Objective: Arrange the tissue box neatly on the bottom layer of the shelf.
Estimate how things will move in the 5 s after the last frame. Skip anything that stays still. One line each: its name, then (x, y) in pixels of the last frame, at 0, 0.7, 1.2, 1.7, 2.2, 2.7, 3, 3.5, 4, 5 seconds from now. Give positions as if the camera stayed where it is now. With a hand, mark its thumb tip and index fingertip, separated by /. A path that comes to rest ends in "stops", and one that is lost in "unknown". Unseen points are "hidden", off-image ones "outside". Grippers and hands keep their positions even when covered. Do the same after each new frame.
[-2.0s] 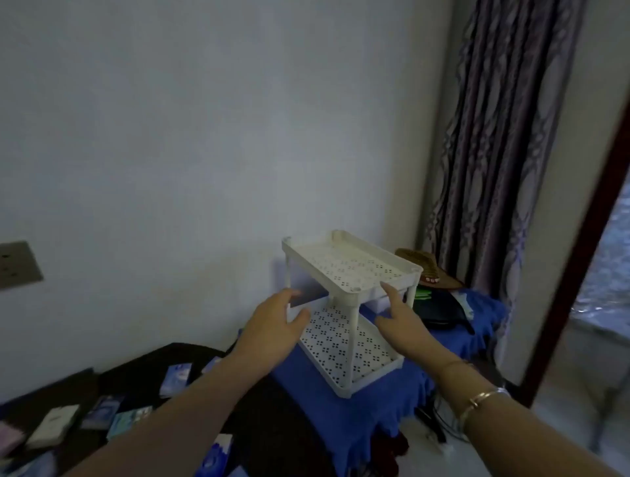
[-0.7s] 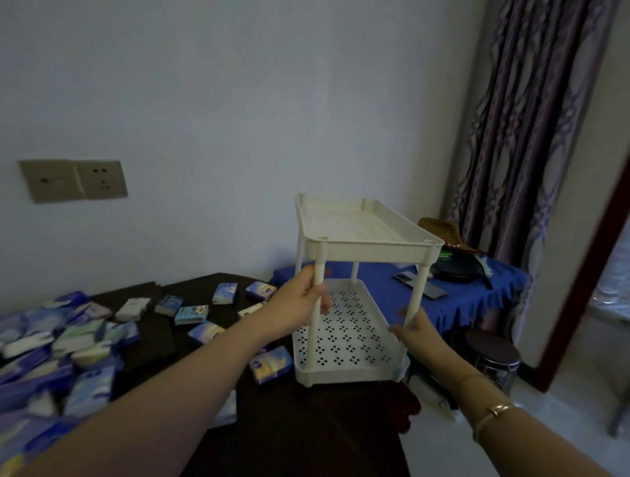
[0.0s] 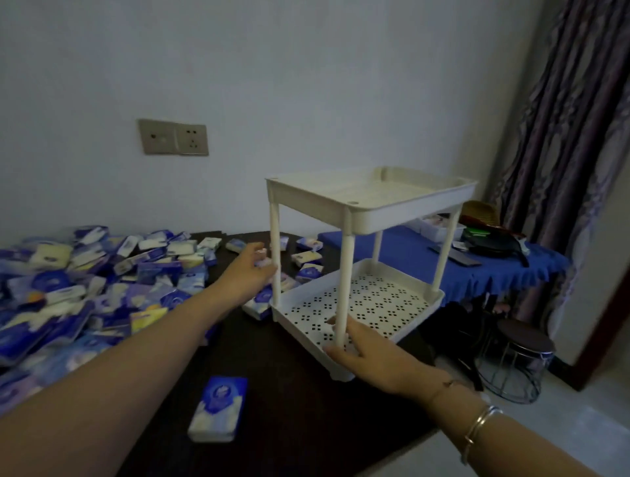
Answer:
white two-tier plastic shelf: (362, 266) (311, 264) (276, 266) stops
dark blue tissue pack: (219, 408) (178, 364) (166, 369) (45, 346) (65, 339) (50, 348) (20, 351) (116, 361) (132, 363) (254, 294)
blue and yellow tissue pack: hidden (131, 335) (131, 335) (131, 335) (132, 325) (85, 344) (79, 364) (136, 346) (141, 342) (255, 276)
pale blue tissue pack: hidden hidden hidden (99, 395) (99, 395) (99, 395) (108, 388) (144, 351) (139, 335) (253, 271)
left hand: (277, 263)/(268, 245) (195, 355)/(191, 343) (205, 366)/(177, 328) (98, 333)/(51, 310) (99, 356)/(58, 308) (108, 335)/(77, 313) (73, 325)/outside (149, 382)/(106, 321) (148, 398)/(151, 348) (219, 337)/(232, 329)
right hand: (322, 341)/(326, 321) (215, 356)/(229, 357) (218, 349)/(225, 337) (155, 344)/(140, 310) (152, 314)/(160, 310) (106, 373)/(113, 358) (106, 392)/(133, 354) (151, 366)/(142, 333) (130, 379)/(147, 330) (254, 299)/(258, 274)

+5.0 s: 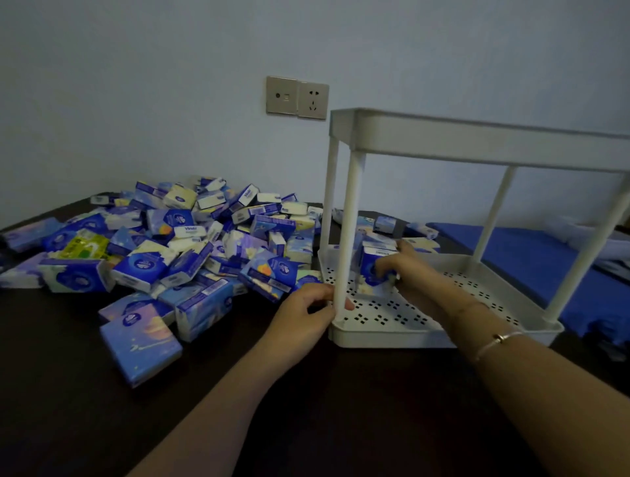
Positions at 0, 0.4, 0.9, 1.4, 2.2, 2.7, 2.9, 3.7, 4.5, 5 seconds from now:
dark blue tissue pack: (375, 269) (352, 256) (347, 258) (346, 260) (346, 260) (346, 260) (346, 260) (346, 260) (346, 260) hidden
blue and yellow tissue pack: (379, 248) (348, 242) (344, 243) hidden hidden hidden hidden hidden hidden hidden
pale blue tissue pack: (381, 240) (346, 235) (342, 236) hidden hidden hidden hidden hidden hidden hidden
blue tissue pack with orange patch: (271, 270) (271, 270) (271, 270) (277, 275) (232, 259) (233, 261) (227, 262) (253, 278) (408, 296) (364, 290)
blue and white tissue pack: (308, 279) (308, 279) (308, 279) (308, 279) (296, 274) (265, 293) (261, 286) (276, 274) (403, 271) (365, 265)
left hand: (338, 306)/(355, 302) (319, 295)/(334, 283) (300, 291)/(319, 272) (276, 300)/(278, 257) (245, 272)/(227, 242) (262, 282)/(230, 242) (258, 295)/(237, 258) (266, 299)/(266, 258) (319, 289)/(335, 283) (321, 316)/(339, 297)
right hand: (374, 273)/(378, 247) (342, 268)/(351, 245) (346, 271)/(341, 263) (369, 298)/(352, 295) (275, 317)/(286, 268) (262, 286)/(266, 273) (265, 280)/(265, 279) (241, 284)/(270, 268) (415, 300)/(405, 280) (358, 288)/(363, 245)

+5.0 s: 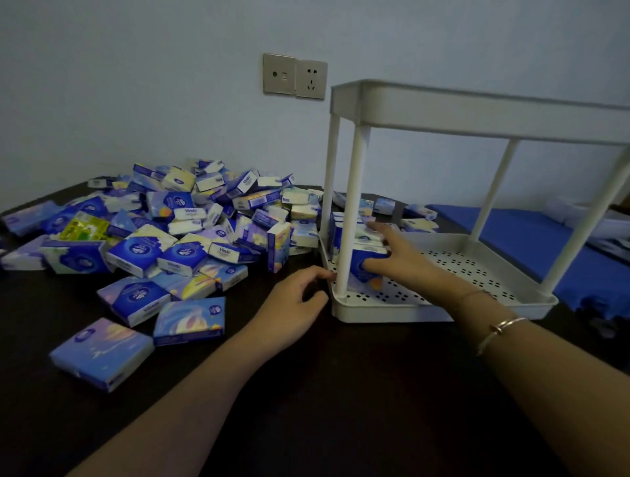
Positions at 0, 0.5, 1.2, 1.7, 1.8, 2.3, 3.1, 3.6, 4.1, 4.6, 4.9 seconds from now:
blue tissue pack with orange patch: (366, 268) (363, 259) (357, 258) (357, 258) (357, 258) (357, 258) (357, 258) (357, 258) (357, 258) (357, 258) hidden
blue swirl-pattern tissue pack: (190, 321) (190, 321) (168, 341) (164, 236) (165, 236) (192, 247) (199, 245) (219, 246) (284, 274) (410, 266) (375, 262)
light blue tissue pack with white end: (224, 252) (224, 252) (224, 252) (224, 252) (225, 254) (245, 260) (260, 258) (258, 242) (284, 293) (416, 271) (382, 274)
left hand: (324, 292)/(342, 274) (323, 293)/(342, 273) (229, 353)/(245, 302) (198, 241)/(176, 217) (191, 235)/(158, 209) (218, 264)/(184, 223) (234, 249)/(218, 215) (262, 276)/(246, 215) (275, 323)/(304, 252) (356, 277)/(332, 244) (373, 302)/(358, 253)
right hand: (360, 265)/(364, 224) (352, 273)/(351, 256) (352, 274)/(341, 287) (243, 271)/(233, 251) (234, 271)/(231, 240) (247, 271)/(239, 250) (266, 247)/(265, 241) (241, 230)/(257, 238) (282, 289)/(299, 267) (414, 267)/(408, 247) (374, 281)/(370, 235)

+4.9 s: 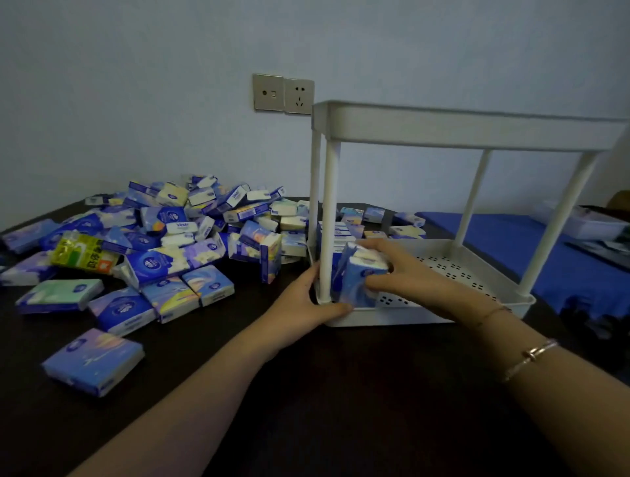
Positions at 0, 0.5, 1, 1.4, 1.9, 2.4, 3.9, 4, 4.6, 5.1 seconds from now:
light blue tissue pack with white end: (364, 278) (350, 285) (354, 289) stops
blue and pink tissue pack: (93, 361) (93, 361) (93, 361) (129, 343) (123, 306) (146, 309) (236, 314) (236, 313) (357, 286) (386, 251)
blue tissue pack with yellow streak: (170, 298) (170, 298) (170, 298) (170, 298) (177, 309) (201, 309) (233, 273) (233, 272) (348, 244) (387, 228)
left hand: (354, 305)/(340, 259) (341, 297)/(339, 265) (285, 274)/(280, 242) (145, 353)/(107, 298) (122, 336)/(111, 267) (170, 328)/(154, 275) (212, 323)/(213, 255) (211, 324)/(215, 257) (266, 277)/(282, 240) (318, 246)/(321, 243)
right hand: (355, 285)/(351, 242) (346, 294)/(344, 243) (351, 292)/(339, 275) (190, 318)/(174, 294) (173, 328)/(183, 309) (191, 319)/(203, 284) (230, 326)/(224, 275) (228, 325)/(227, 275) (359, 306)/(338, 246) (382, 259)/(385, 234)

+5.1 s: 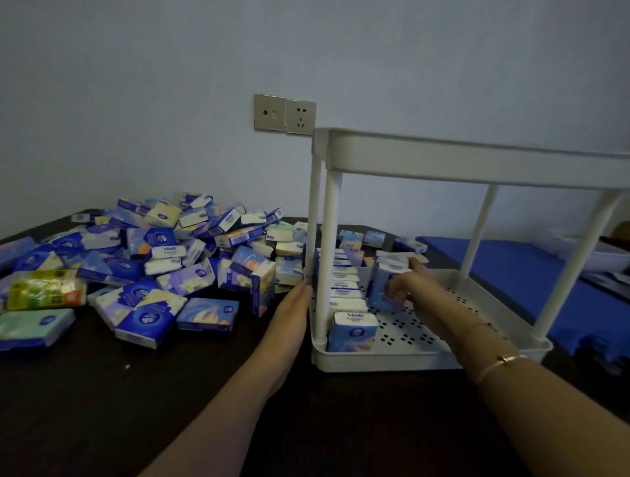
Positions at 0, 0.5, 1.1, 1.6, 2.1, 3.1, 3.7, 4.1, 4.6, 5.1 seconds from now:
blue and pink tissue pack: (388, 283) (371, 277) (372, 279) (375, 281) (369, 268) stops
blue tissue pack with yellow streak: (390, 259) (362, 255) (361, 257) (361, 256) hidden hidden hidden hidden hidden hidden
blue and cream tissue pack: (151, 318) (151, 318) (151, 318) (151, 318) (151, 318) (151, 302) (173, 317) (157, 307) (172, 307) (216, 335)
light blue patterned tissue pack: (208, 315) (208, 315) (208, 315) (208, 315) (208, 315) (217, 302) (190, 309) (176, 298) (189, 296) (228, 320)
purple-blue tissue pack with yellow end: (263, 288) (263, 288) (263, 288) (263, 288) (263, 288) hidden (263, 272) (241, 273) (219, 282) (243, 307)
left hand: (314, 280)/(319, 274) (312, 290)/(323, 285) (305, 294)/(318, 282) (305, 292)/(317, 284) (221, 272)/(229, 249) (170, 313)/(150, 271) (198, 330)/(193, 283) (190, 315)/(173, 280) (202, 314)/(185, 280) (208, 302)/(219, 333)
right hand: (383, 293)/(387, 265) (360, 290)/(357, 279) (379, 283)/(375, 298) (382, 288)/(374, 291) (324, 309)/(302, 313) (209, 317)/(219, 271) (234, 291)/(223, 262) (243, 298)/(244, 251) (194, 338)/(206, 305) (188, 367)/(217, 315)

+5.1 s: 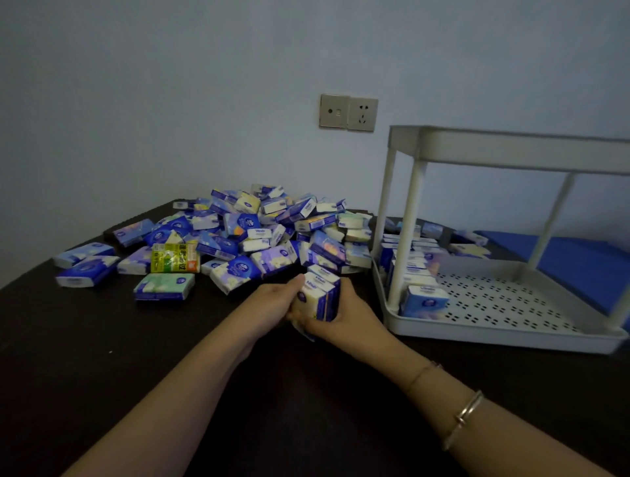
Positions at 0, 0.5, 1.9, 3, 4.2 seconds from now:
blue and cream tissue pack: (313, 298) (420, 294) (436, 283) (431, 272) (431, 272)
light blue patterned tissue pack: (321, 287) (443, 268) (437, 261) hidden hidden
purple-blue tissue pack with yellow end: (328, 280) (414, 253) (428, 257) hidden hidden
mint green tissue pack: (164, 286) (164, 286) (164, 286) (185, 287) (223, 266)
lilac tissue pack: (275, 258) (275, 258) (275, 258) (275, 258) (256, 280)
left hand: (306, 272)/(312, 299) (339, 250)/(368, 267) (388, 243)/(409, 251) (191, 293)/(150, 253) (234, 269)/(209, 241)
right hand: (297, 319)/(316, 282) (410, 310)/(426, 270) (438, 295)/(446, 265) (245, 290)/(238, 262) (245, 286)/(259, 266)

